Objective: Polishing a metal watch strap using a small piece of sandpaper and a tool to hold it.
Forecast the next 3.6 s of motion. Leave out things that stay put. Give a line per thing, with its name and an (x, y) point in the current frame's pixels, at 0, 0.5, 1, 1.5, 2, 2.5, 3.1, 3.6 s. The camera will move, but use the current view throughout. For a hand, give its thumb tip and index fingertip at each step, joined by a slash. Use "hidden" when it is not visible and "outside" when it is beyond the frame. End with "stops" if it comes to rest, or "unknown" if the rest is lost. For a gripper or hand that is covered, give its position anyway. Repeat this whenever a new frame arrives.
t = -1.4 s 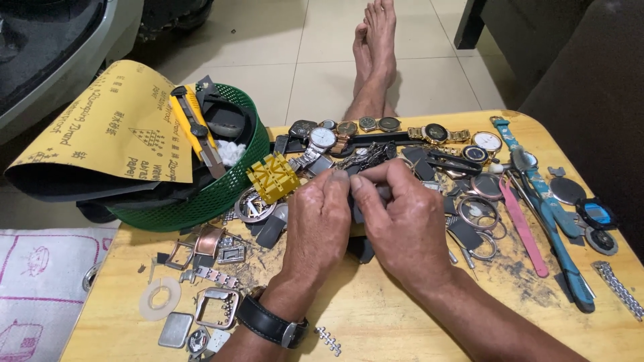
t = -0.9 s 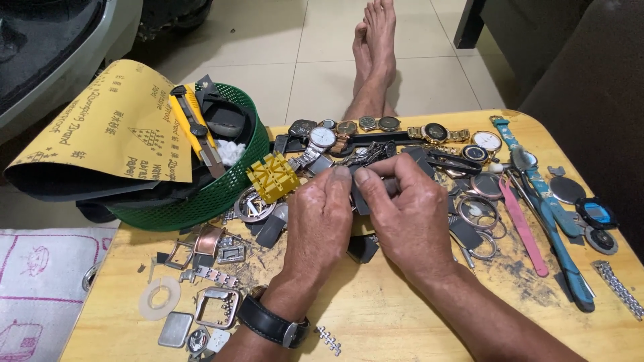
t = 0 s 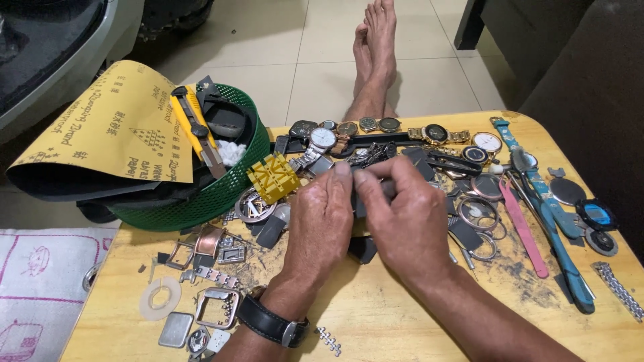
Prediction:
small dark sandpaper piece: (360, 201) (360, 202) (363, 199) (359, 207) (363, 200) (369, 188) stops
left hand: (344, 170)/(353, 208) (346, 168)/(357, 207) (346, 170)/(352, 208) (348, 168)/(363, 202) (351, 171)/(361, 209) (354, 194)/(373, 196) (361, 186)/(367, 186) (359, 189)/(365, 191)
right hand: (362, 178)/(365, 183) (361, 179)/(364, 183) (365, 177)/(372, 182) (359, 179)/(364, 185) (366, 174)/(371, 168) (376, 170)/(386, 158) stops

